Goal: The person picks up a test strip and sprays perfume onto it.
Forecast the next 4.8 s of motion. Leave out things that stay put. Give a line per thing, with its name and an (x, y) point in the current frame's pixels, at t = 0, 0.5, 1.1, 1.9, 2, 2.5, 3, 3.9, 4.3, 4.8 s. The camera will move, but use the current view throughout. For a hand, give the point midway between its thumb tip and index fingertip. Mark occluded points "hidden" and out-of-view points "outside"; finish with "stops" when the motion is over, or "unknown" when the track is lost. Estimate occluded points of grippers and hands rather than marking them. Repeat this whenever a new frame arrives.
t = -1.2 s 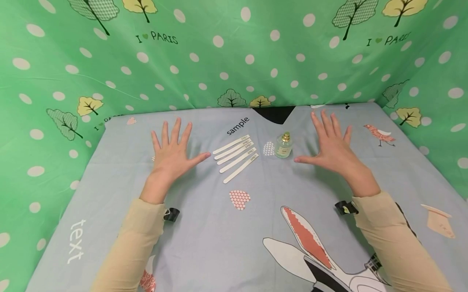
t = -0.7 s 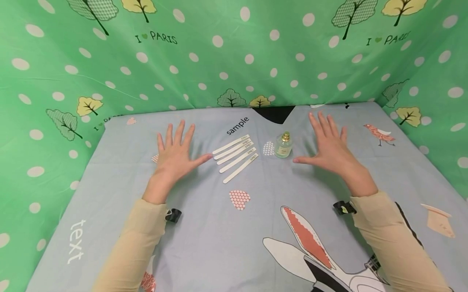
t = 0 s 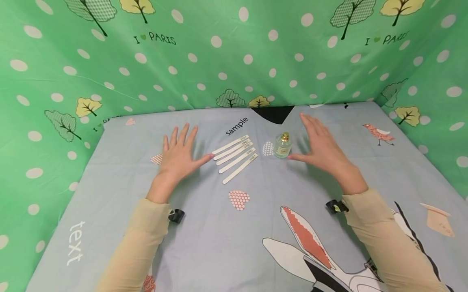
glass perfume bottle with gold sprayer: (283, 148) (283, 148) (283, 146) (285, 144) (284, 144) (284, 144) (284, 143) (282, 136) (285, 131) (289, 130)
white paper test strip: (230, 144) (230, 144) (230, 144) (230, 144) (230, 144) (230, 144) (230, 144) (232, 142) (231, 143) (228, 125)
left hand: (201, 139) (200, 137) (202, 137) (206, 142) (207, 142) (210, 144) (210, 150) (212, 152) (210, 150) (208, 140)
right hand: (294, 136) (288, 135) (284, 136) (282, 137) (282, 137) (281, 137) (280, 137) (276, 131) (286, 121) (289, 119)

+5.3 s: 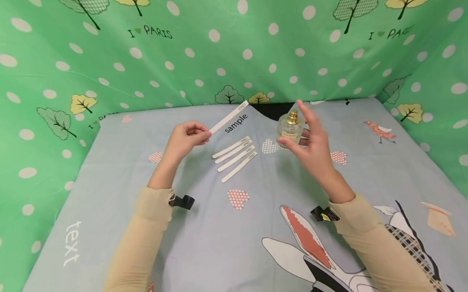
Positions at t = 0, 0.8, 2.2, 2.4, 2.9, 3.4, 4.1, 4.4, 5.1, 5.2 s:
glass perfume bottle with gold sprayer: (290, 130) (284, 128) (280, 129) (279, 130) (282, 128) (284, 129) stops
white paper test strip: (229, 117) (233, 116) (241, 120) (240, 120) (235, 119) (229, 115) (215, 106) (210, 105) (196, 107) (196, 108)
left hand: (205, 133) (206, 129) (215, 131) (215, 131) (210, 130) (204, 127) (192, 117) (186, 112) (175, 114) (176, 116)
right hand: (287, 121) (276, 122) (270, 122) (269, 122) (272, 120) (274, 122) stops

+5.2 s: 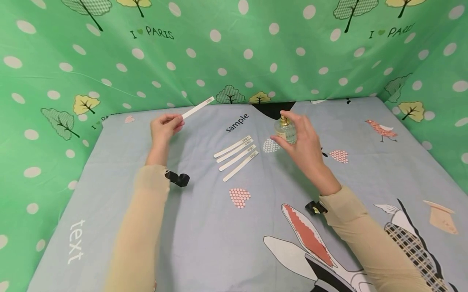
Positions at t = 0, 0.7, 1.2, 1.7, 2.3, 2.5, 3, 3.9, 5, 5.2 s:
white paper test strip: (197, 108) (197, 116) stops
left hand: (178, 116) (178, 122) (171, 124) (174, 126) (178, 128) (180, 130) (191, 132) (211, 145) (214, 159) (213, 159)

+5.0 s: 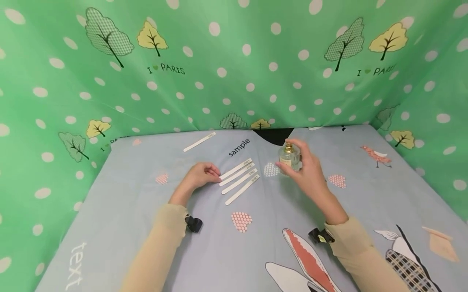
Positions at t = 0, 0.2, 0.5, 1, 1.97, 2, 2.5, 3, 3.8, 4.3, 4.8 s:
glass perfume bottle with gold sprayer: (290, 158) (288, 159) (287, 157) (287, 159) (283, 157) (283, 157) (281, 156) (279, 156) (276, 157) (279, 155) (283, 156)
white paper test strip: (235, 169) (235, 168) (235, 166) (230, 157) (224, 143) (224, 143) (227, 146) (231, 148) (236, 150) (234, 150) (231, 147)
left hand: (217, 179) (216, 179) (217, 177) (215, 172) (208, 158) (208, 158) (210, 158) (212, 158) (216, 159) (215, 159) (212, 156)
right hand: (281, 152) (280, 152) (279, 152) (280, 153) (276, 152) (276, 152) (272, 152) (270, 152) (266, 151) (269, 149) (273, 150)

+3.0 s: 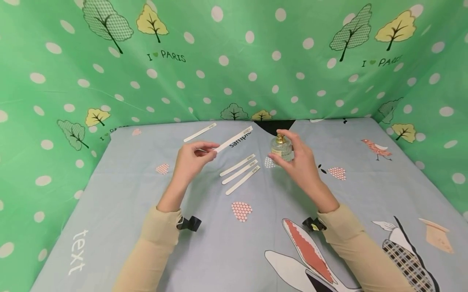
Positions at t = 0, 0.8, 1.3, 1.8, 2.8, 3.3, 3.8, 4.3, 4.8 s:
white paper test strip: (234, 139) (238, 141) (237, 141) (234, 137) (225, 137) (219, 138) (214, 137) (210, 136) (207, 137)
left hand: (213, 149) (218, 151) (217, 151) (213, 147) (205, 147) (200, 147) (195, 146) (192, 145) (191, 144)

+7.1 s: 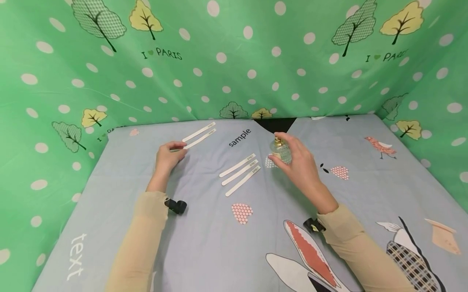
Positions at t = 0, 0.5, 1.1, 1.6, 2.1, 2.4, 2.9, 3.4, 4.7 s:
left hand: (181, 147) (185, 149) (192, 151) (199, 154) (209, 160) (214, 164) (219, 170) stops

